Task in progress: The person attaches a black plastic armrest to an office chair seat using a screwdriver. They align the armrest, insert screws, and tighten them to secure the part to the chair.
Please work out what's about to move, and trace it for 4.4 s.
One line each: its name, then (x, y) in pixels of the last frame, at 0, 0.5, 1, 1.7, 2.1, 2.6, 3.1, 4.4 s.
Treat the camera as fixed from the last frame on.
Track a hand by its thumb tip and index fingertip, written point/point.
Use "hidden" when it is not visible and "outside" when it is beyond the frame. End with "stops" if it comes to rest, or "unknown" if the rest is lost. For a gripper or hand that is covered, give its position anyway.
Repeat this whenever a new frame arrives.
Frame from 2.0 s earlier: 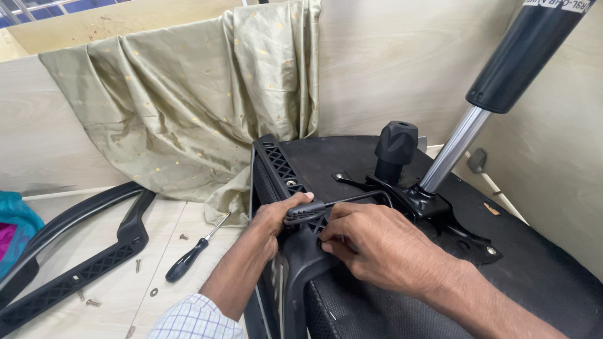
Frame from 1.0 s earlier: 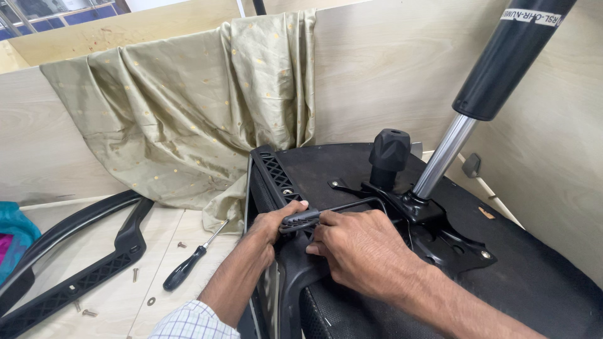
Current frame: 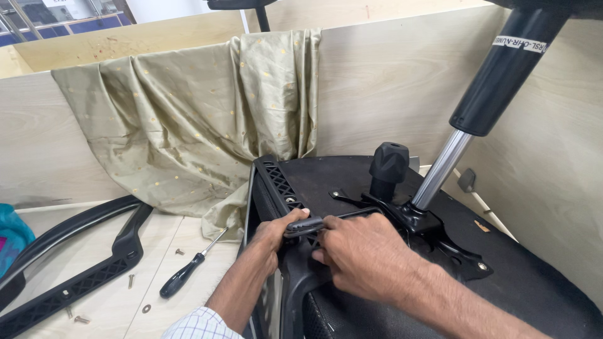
black-handled screwdriver: (191, 266) (191, 266) (191, 266) (175, 257) (89, 183) (370, 123) (358, 171) (353, 169)
black plastic armrest: (288, 213) (290, 255) (278, 211) (286, 207) (285, 264) (283, 213) (281, 212) (282, 207)
left hand: (304, 213)/(301, 230) (286, 210)/(281, 218) (292, 219)/(269, 246) (291, 227)/(270, 252) (297, 220)/(278, 244) (302, 212)/(303, 230) (303, 216)/(304, 230) (301, 212)/(301, 226)
right hand: (319, 260)/(344, 260) (145, 288)/(190, 254) (160, 328)/(143, 301) (200, 282)/(187, 279) (78, 185)/(90, 167) (357, 93)/(376, 37) (359, 157)/(373, 97) (358, 149)/(375, 91)

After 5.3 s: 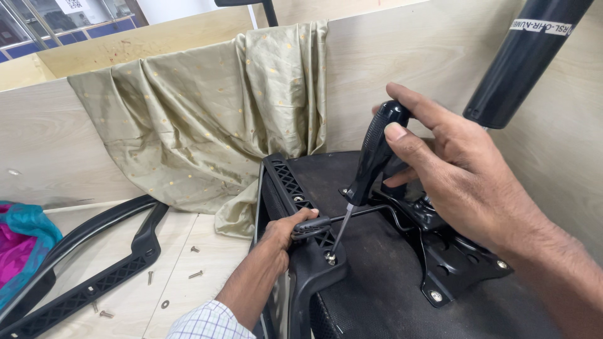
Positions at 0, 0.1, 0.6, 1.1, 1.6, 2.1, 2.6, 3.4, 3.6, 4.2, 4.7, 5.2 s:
right hand: (392, 127)/(391, 90) (384, 136)/(405, 82) (381, 133)/(389, 111) (371, 137)/(371, 97) (378, 123)/(360, 85) (378, 124)/(360, 95) (366, 130)/(364, 97) (360, 144)/(367, 121) (370, 132)/(356, 93) (362, 147)/(370, 105) (366, 147)/(370, 116) (373, 152)/(360, 133)

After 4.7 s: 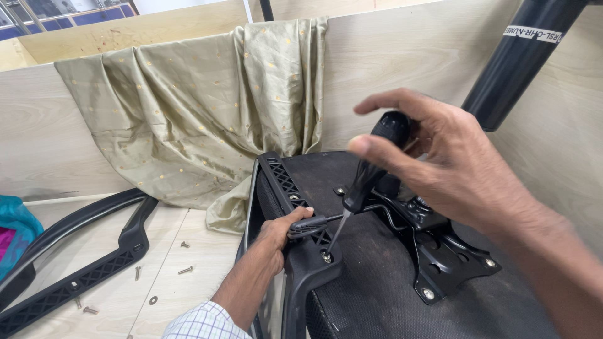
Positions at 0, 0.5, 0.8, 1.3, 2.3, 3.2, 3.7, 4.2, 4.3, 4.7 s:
black-handled screwdriver: (366, 181) (364, 184) (382, 178) (369, 182) (366, 182) (366, 184) (365, 187) (365, 179) (362, 182) (365, 185)
right hand: (368, 147)/(371, 116) (374, 152)/(361, 133) (387, 141)/(385, 144) (368, 136)/(343, 120) (356, 121)/(354, 105) (353, 144)/(345, 103) (358, 176)/(348, 109) (336, 159)/(355, 102) (346, 165)/(341, 104) (340, 176)/(361, 116)

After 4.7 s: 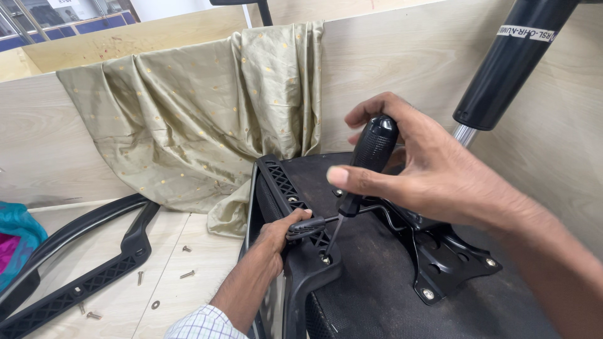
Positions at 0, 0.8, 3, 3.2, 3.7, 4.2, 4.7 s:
black-handled screwdriver: (361, 186) (491, 197) (402, 137) (405, 166) (414, 205) (423, 222) (421, 246)
black plastic armrest: (291, 210) (291, 210) (262, 277) (272, 307) outside outside outside
black office chair seat with gas lift: (419, 233) (419, 233) (374, 241) (376, 266) (385, 309) (392, 319) (387, 315)
silver screw: (326, 260) outside stops
left hand: (307, 213)/(310, 228) (308, 212)/(312, 229) (277, 265)/(277, 283) (299, 302)/outside outside outside outside
right hand: (336, 177)/(355, 119) (442, 132)/(497, 124) (374, 87)/(380, 93) (365, 120)/(371, 120) (373, 158)/(382, 161) (374, 179)/(383, 171) (376, 204)/(380, 192)

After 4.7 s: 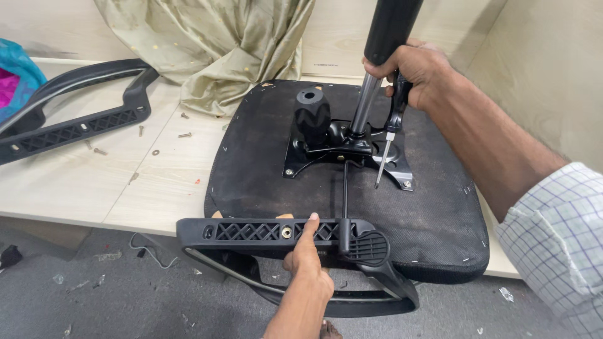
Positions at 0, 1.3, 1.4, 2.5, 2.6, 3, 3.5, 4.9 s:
black-handled screwdriver: (396, 118) (339, 261) (336, 258) (333, 260) (333, 260) (332, 262) (337, 274) (397, 277)
black plastic armrest: (286, 238) (265, 225) (265, 223) (269, 223) (271, 223) (271, 225) (273, 227) (289, 233)
left hand: (319, 217)/(299, 255) (224, 261)/(231, 192) (224, 259)/(231, 194) (212, 257)/(219, 224) (215, 260)/(220, 217) (215, 257)/(217, 229) (215, 262)/(217, 230) (216, 266)/(227, 231)
right hand: (367, 68)/(373, 57) (251, 256)/(269, 210) (251, 255)/(269, 212) (244, 251)/(266, 214) (246, 252)/(266, 215) (244, 255)/(265, 215) (246, 255)/(269, 218) (302, 263)/(315, 217)

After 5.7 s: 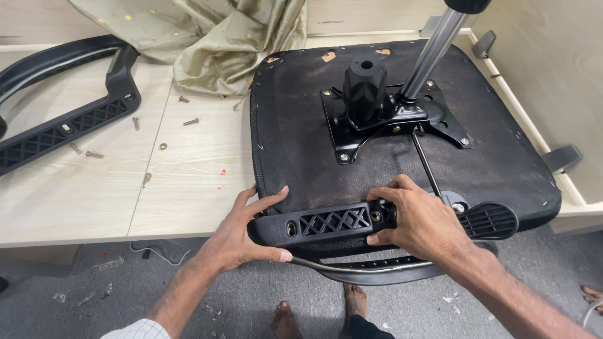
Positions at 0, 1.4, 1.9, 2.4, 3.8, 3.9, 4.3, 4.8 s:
black-handled screwdriver: hidden (352, 162) (375, 142) (388, 224) (371, 252) (370, 252) (373, 247) (371, 242)
silver screw: (190, 121) (190, 121) (232, 149) (299, 193) (298, 221) (297, 220) (300, 209) (304, 199)
left hand: (288, 263)/(283, 195) (202, 142)/(190, 123) (215, 133)/(211, 136) (306, 198)/(305, 196) (311, 249)/(296, 208) (298, 227)/(283, 197) (197, 166)/(174, 144) (205, 174)/(201, 174)
right hand: (371, 248)/(372, 203) (316, 177)/(334, 151) (330, 154)/(348, 131) (311, 185)/(321, 185) (304, 221)/(310, 217) (304, 220)/(310, 217) (307, 208)/(312, 208) (313, 199)/(316, 198)

